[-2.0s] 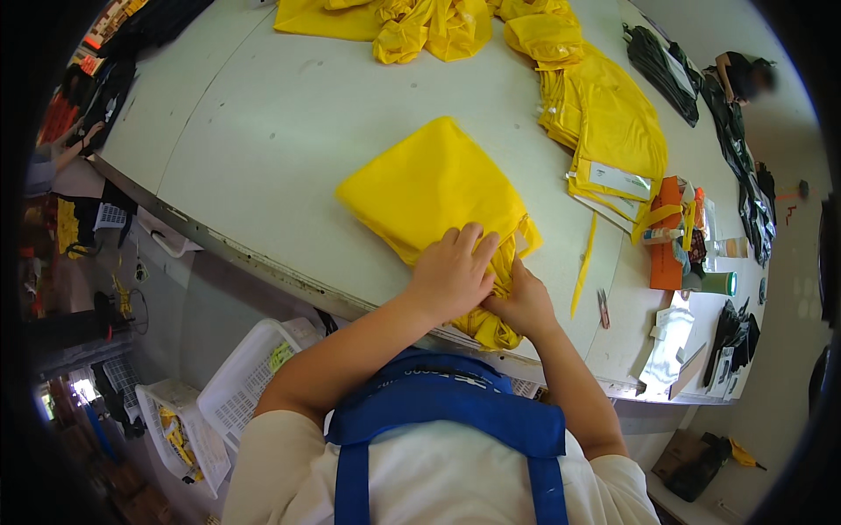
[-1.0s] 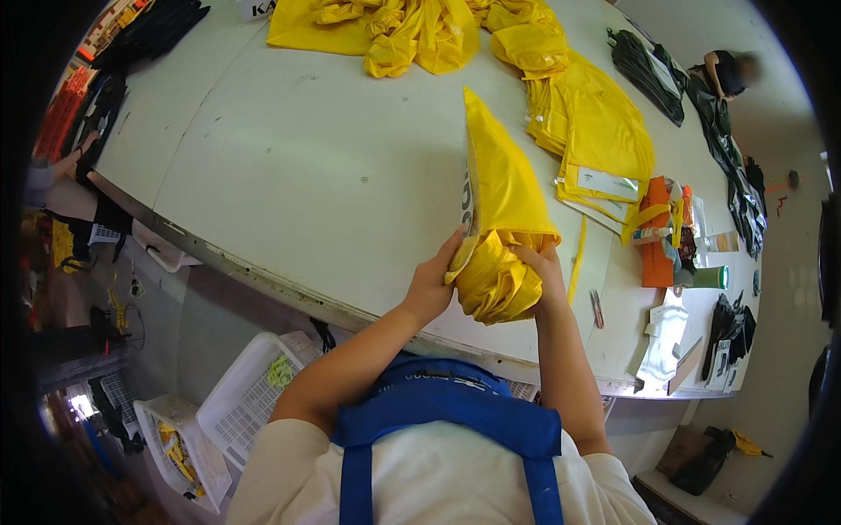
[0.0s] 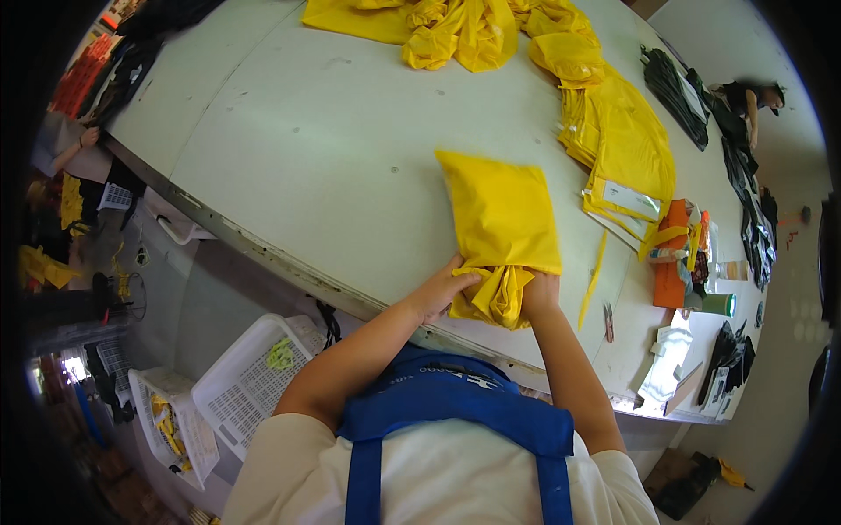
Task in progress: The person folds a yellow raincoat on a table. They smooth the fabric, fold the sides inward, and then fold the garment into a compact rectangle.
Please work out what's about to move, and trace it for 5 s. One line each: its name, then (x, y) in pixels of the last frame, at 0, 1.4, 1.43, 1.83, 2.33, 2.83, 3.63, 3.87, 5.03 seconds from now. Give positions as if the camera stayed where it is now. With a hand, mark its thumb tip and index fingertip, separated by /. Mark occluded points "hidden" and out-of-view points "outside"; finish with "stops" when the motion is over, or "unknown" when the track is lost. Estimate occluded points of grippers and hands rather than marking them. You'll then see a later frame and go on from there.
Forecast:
yellow storage pouch: (502, 217) (483, 255) (486, 255) (476, 246) (474, 271) (494, 283) (503, 312) (503, 314) (511, 320)
folded yellow raincoat: (499, 293) hidden hidden hidden (454, 346) hidden hidden hidden hidden
left hand: (478, 276)/(480, 254) (444, 331)/(451, 288) (445, 333)/(455, 290) (451, 323)/(443, 288) (441, 342)/(428, 291) (448, 261)/(428, 228) (491, 298)/(475, 276) (488, 286)/(492, 283) (465, 291)/(465, 282)

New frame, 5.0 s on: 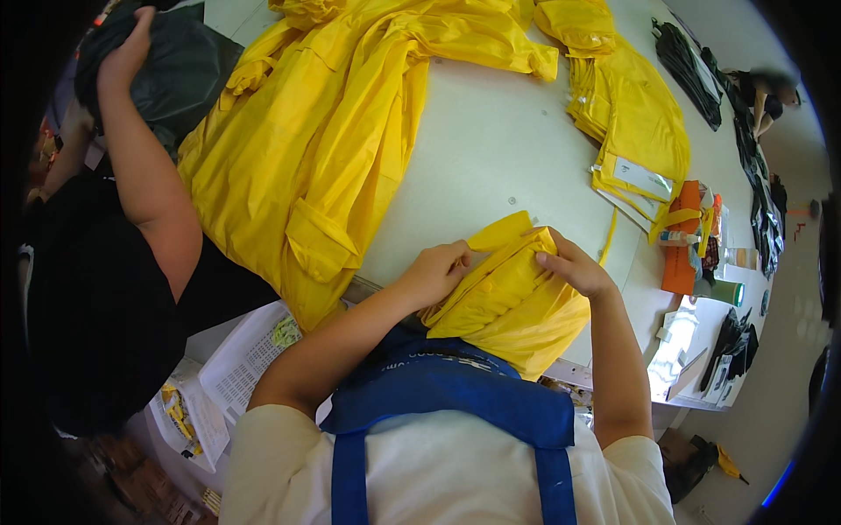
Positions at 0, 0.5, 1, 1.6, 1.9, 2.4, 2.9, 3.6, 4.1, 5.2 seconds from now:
yellow storage pouch: (515, 302) (503, 306) (492, 293) (535, 278) (532, 274) (531, 272) (530, 273) (523, 248) (512, 274) (536, 524)
left hand: (466, 270)/(467, 261) (482, 233)/(478, 226) (441, 250)/(437, 241) (443, 283)/(440, 271) (450, 281)/(447, 263) (468, 276)/(470, 251) (468, 269)/(467, 254) (462, 290)/(455, 285) (446, 302)/(435, 287) (521, 390)/(550, 366)
right hand: (533, 259)/(527, 240) (499, 249)/(508, 237) (498, 230)/(514, 222) (465, 299)/(460, 287) (465, 301)/(459, 276) (467, 272)/(472, 237) (461, 332)/(458, 324) (471, 280)/(474, 273) (516, 216)/(533, 204) (549, 491)/(547, 493)

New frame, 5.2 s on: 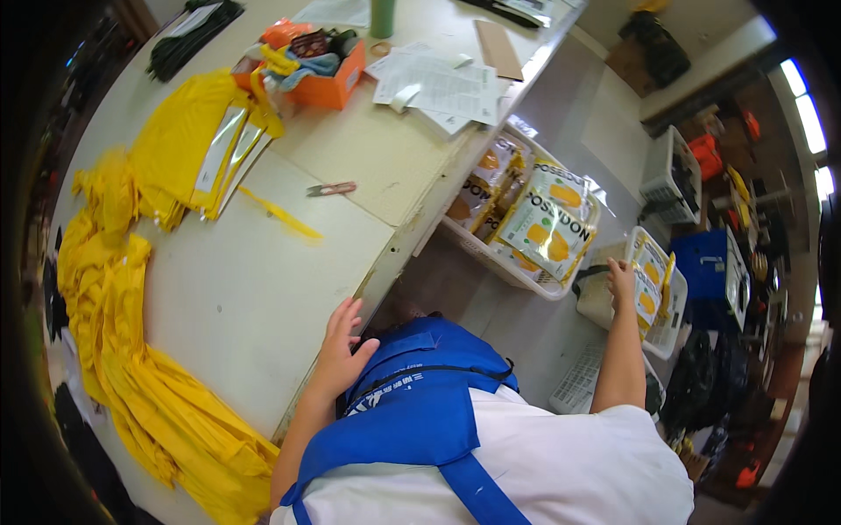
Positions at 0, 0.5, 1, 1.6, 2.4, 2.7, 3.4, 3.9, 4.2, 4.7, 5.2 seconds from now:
loose yellow raincoat: (177, 413) (177, 413) (204, 415) (203, 409) (122, 449) (185, 376) (198, 381) (194, 380) stops
left hand: (375, 345)/(360, 303) (225, 411)/(188, 433) (266, 448)/(236, 429) (310, 459)/(293, 445) unknown
right hand: (610, 259)/(615, 258) (261, 125)/(239, 106) (176, 328)/(180, 272) (155, 266)/(125, 229) (143, 178)/(152, 145) (258, 212)/(245, 178) (231, 384)/(219, 378) (218, 391)/(214, 388) (212, 389)/(209, 386) (206, 398)/(206, 395) (209, 406)/(198, 394)

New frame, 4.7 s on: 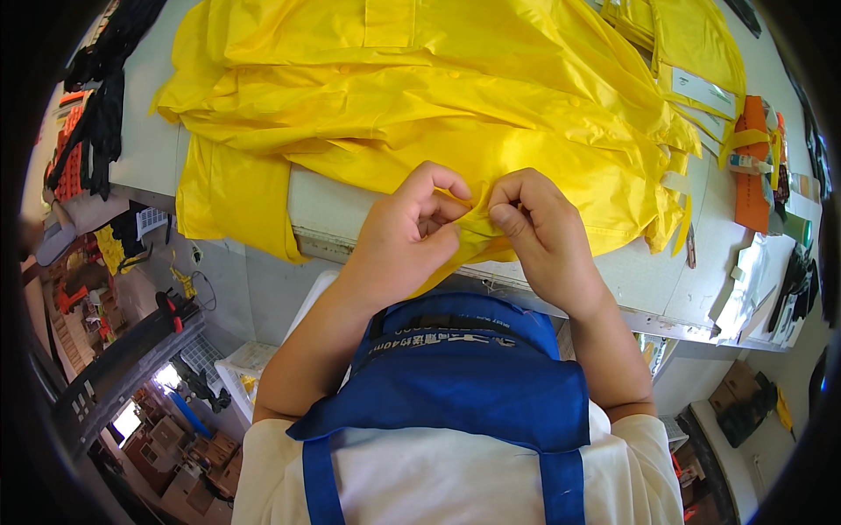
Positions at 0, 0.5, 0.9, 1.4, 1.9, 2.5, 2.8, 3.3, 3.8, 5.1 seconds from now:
loose yellow raincoat: (431, 112) (433, 113) (445, 112) (443, 88) (340, 51) (289, 84) (359, 102) (358, 98) (367, 82) (323, 123)
left hand: (455, 235)/(463, 198) (461, 238)/(475, 208) (462, 244)/(477, 222) (472, 250)/(487, 232) (501, 241)/(504, 224) (470, 240)/(458, 240) (439, 262)/(432, 276) (428, 252)/(433, 251) (467, 245)/(440, 216) (446, 251)/(417, 236)
right hand: (497, 210)/(502, 209) (502, 235)/(510, 203) (511, 251)/(514, 243) (515, 261)/(518, 253) (538, 227)/(543, 230) (515, 232)/(522, 222) (503, 255)/(507, 264) (488, 261)/(497, 286) (497, 235)/(504, 221) (770, 153)/(776, 148)

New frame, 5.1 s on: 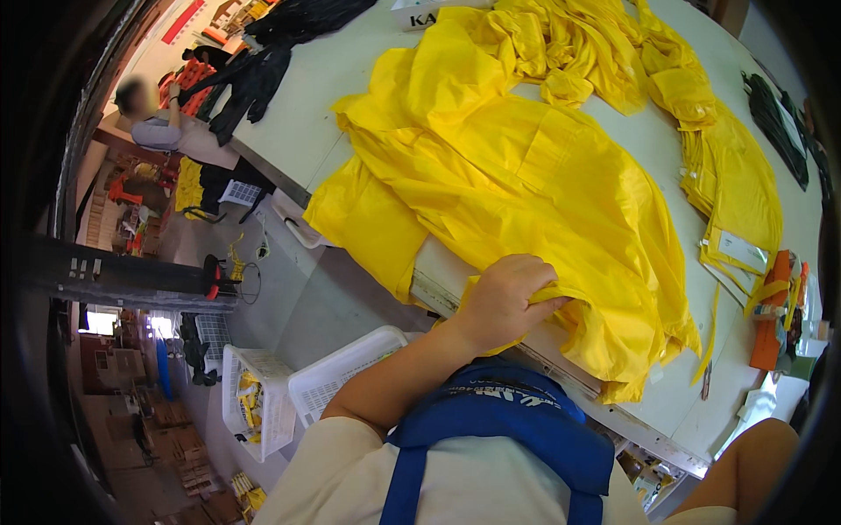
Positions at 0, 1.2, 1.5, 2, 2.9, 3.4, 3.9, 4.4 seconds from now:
loose yellow raincoat: (526, 203) (539, 197) (534, 195) (529, 201) (507, 192) (488, 199) (462, 199) (429, 197)
left hand: (563, 303)/(550, 288) (542, 316)/(554, 294) (544, 316)/(553, 294) (551, 311)/(550, 293) (528, 290)/(507, 283) (507, 294)/(504, 287) (477, 310)/(471, 312) (427, 292)/(406, 290)
right hand: (778, 289)/(784, 284) (579, 323)/(584, 295) (567, 321)/(570, 306) (580, 330)/(585, 316) (545, 305)/(553, 285) (553, 290)/(550, 280) (488, 353)/(468, 240) (447, 293)/(441, 258)

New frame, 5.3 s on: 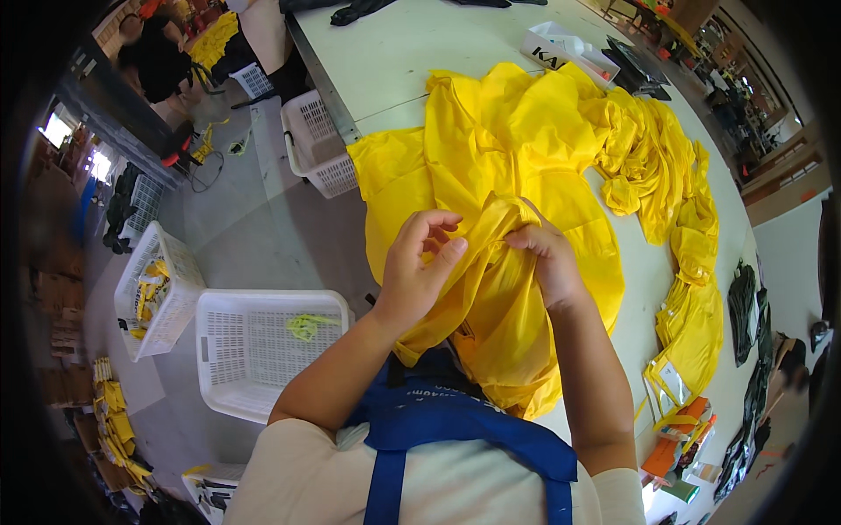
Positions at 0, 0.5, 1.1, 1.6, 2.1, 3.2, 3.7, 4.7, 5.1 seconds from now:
loose yellow raincoat: (519, 269) (447, 207) (449, 198) (445, 201) (442, 209) (461, 199) (477, 202) (477, 202) (499, 138)
left hand: (462, 243)/(455, 218) (388, 216)/(387, 204) (331, 265)/(324, 260) (334, 292)/(331, 284) (354, 306)/(350, 301) (382, 303)/(379, 294) (413, 326)/(412, 297) (535, 288)/(558, 272) (485, 139)/(492, 124)
right hand: (511, 237)/(492, 206) (520, 126)/(494, 116) (522, 123)/(510, 113) (470, 123)/(470, 98) (456, 125)/(456, 103) (467, 117)/(469, 99) (523, 331)/(534, 313) (606, 462)/(609, 461) (614, 483)/(607, 494)

